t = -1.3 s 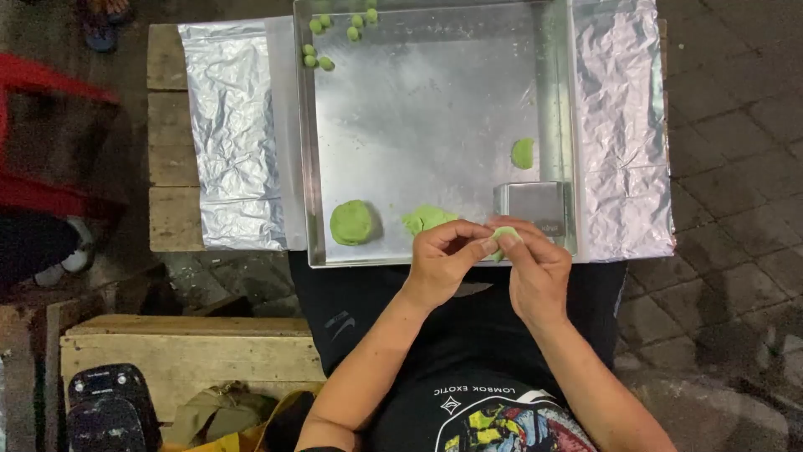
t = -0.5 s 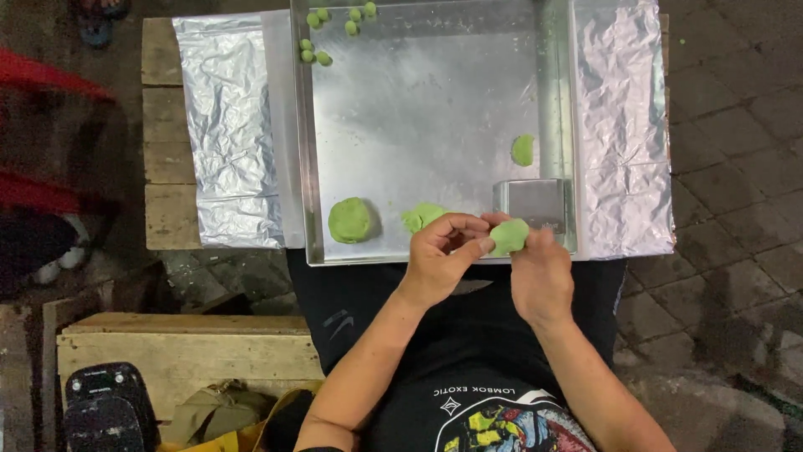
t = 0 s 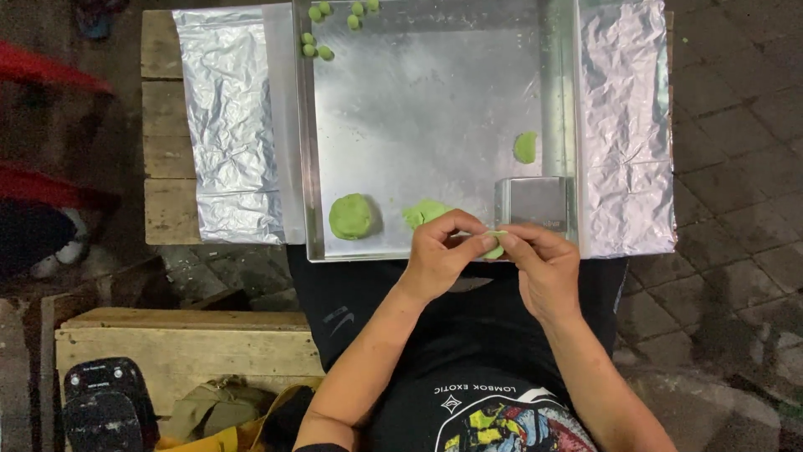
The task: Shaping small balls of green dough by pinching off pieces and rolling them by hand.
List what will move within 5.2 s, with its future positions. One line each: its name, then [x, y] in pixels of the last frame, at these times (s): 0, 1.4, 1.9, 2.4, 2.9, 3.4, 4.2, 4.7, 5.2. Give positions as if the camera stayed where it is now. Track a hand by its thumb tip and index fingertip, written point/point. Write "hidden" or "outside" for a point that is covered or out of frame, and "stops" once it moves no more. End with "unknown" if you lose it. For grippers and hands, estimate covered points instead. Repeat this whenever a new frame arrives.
small green dough piece: [494, 244] [493, 230] [505, 254] [507, 255] [503, 256] [501, 258] [487, 267] [487, 260] [499, 259]
left hand: [493, 239]/[488, 230] [495, 241]/[492, 230] [491, 252]/[499, 254] [493, 250]/[501, 254] [494, 256]/[495, 246] [497, 262]/[493, 245] [498, 269]/[491, 250] [483, 255]/[482, 245] [485, 253]/[488, 258]
right hand: [502, 236]/[502, 225] [511, 246]/[509, 234] [494, 262]/[502, 243] [503, 261]/[505, 246] [511, 258]/[516, 246] [506, 262]/[510, 253] [503, 259]/[494, 260] [494, 270]/[497, 253] [499, 267]/[501, 253]

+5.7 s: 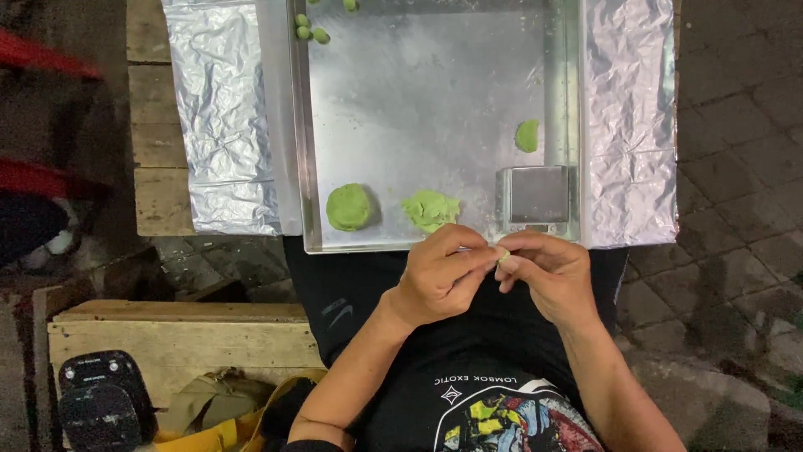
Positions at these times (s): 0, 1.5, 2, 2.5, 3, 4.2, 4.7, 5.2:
left hand: [492, 253]/[500, 253] [493, 247]/[495, 248] [497, 247]/[495, 249] [486, 245]/[489, 242] [488, 246]/[491, 249] [490, 240]/[494, 241] stops

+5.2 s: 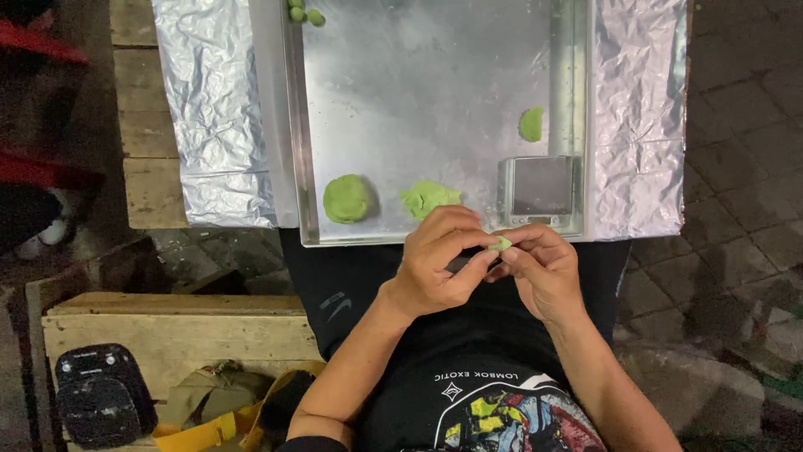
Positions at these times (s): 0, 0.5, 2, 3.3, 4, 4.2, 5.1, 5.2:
small green dough piece: [502, 244] [503, 245] [501, 241] [499, 249] [497, 250] [497, 252] [480, 253] hidden
left hand: [494, 243]/[497, 240] [497, 243]/[498, 240] [492, 245]/[488, 246] [490, 246]/[489, 250] [491, 247]/[486, 252] [494, 250]/[488, 252] [468, 196]/[489, 159] [474, 197]/[482, 139]
right hand: [506, 250]/[504, 240] [507, 251]/[503, 238] [501, 252]/[507, 241] [496, 259]/[501, 237] [496, 258]/[496, 237] [495, 254]/[491, 239] [481, 262]/[480, 240] [487, 269]/[481, 233]

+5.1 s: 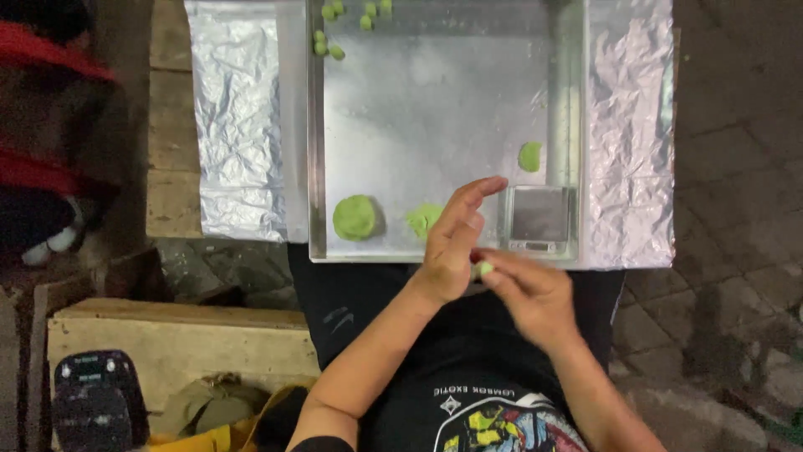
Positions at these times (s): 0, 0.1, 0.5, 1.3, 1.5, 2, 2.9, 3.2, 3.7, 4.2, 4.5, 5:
left hand: [476, 211]/[497, 179] [482, 212]/[491, 161] [488, 264]/[506, 179] [482, 288]/[540, 225] [487, 289]/[529, 238] [476, 243]/[525, 191] [458, 255]/[526, 210] [470, 249]/[539, 209] [445, 229]/[519, 187] [463, 236]/[537, 201] [482, 258]/[540, 212] [449, 209]/[518, 183]
right hand: [485, 276]/[485, 255] [490, 284]/[486, 250] [535, 427]/[547, 242] [525, 410]/[551, 272] [489, 398]/[511, 275] [488, 430]/[485, 294] [481, 393]/[500, 276] [488, 386]/[495, 273] [475, 387]/[492, 273] [481, 383]/[495, 267] [500, 351]/[510, 244] [466, 376]/[466, 269]

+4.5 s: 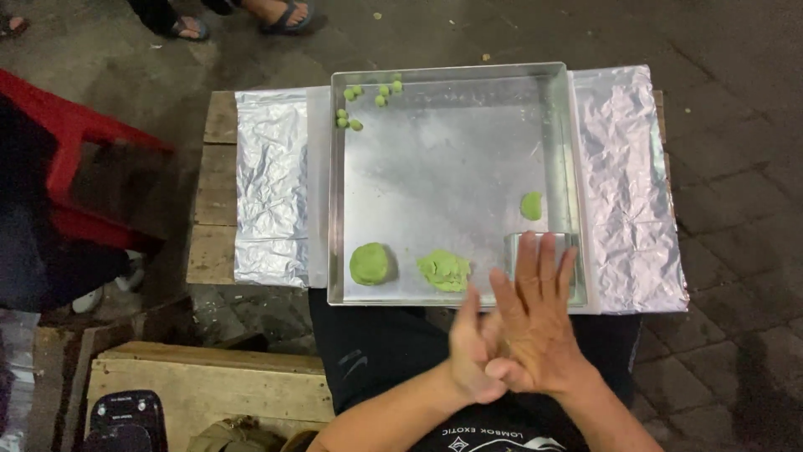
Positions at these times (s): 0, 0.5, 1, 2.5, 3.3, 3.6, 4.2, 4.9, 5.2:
small green dough piece: hidden hidden hidden hidden hidden hidden [462, 280] [545, 268] [545, 263]
left hand: [471, 296]/[522, 255] [442, 254]/[505, 229] [457, 272]/[521, 248] [424, 262]/[429, 248] [439, 272]/[438, 260] [440, 274]/[447, 265] [440, 272]/[446, 266] [439, 273]/[446, 266] [438, 279]/[440, 268]
right hand: [488, 379]/[489, 281] [459, 405]/[453, 304] [472, 377]/[475, 284] [474, 300]/[474, 275] [478, 292]/[480, 280] [453, 294]/[471, 284] [461, 287]/[469, 290] [555, 265]/[553, 260] [578, 266]/[575, 258]

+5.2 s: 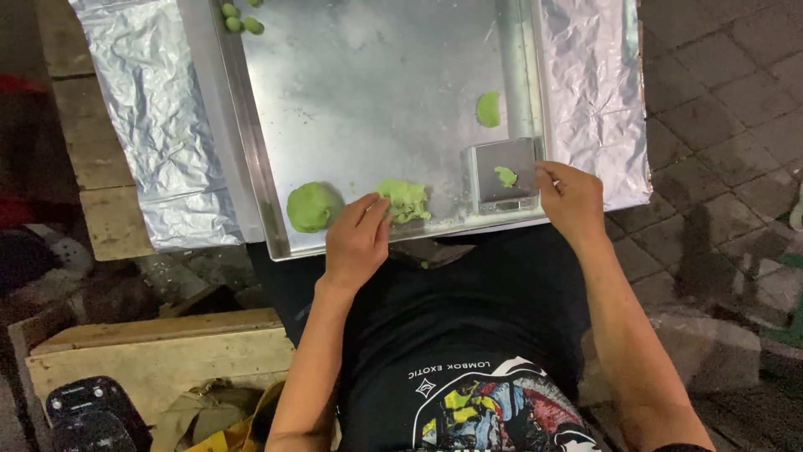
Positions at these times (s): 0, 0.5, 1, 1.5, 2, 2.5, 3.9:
small green dough piece: [506, 176] [453, 205] [436, 210] [431, 229] [442, 229] [443, 238] [435, 232]
left hand: [387, 215]/[387, 202] [398, 222]/[398, 216] [397, 202]/[396, 202] [425, 221]/[428, 214] [434, 230]/[443, 220] [435, 236]/[432, 225] [424, 230]/[432, 225]
right hand: [541, 174]/[537, 165] [466, 205]/[465, 198] [447, 215]/[444, 209] [440, 224]/[434, 217] [447, 225]/[448, 216] [448, 227]/[444, 230] [432, 238]/[428, 220]

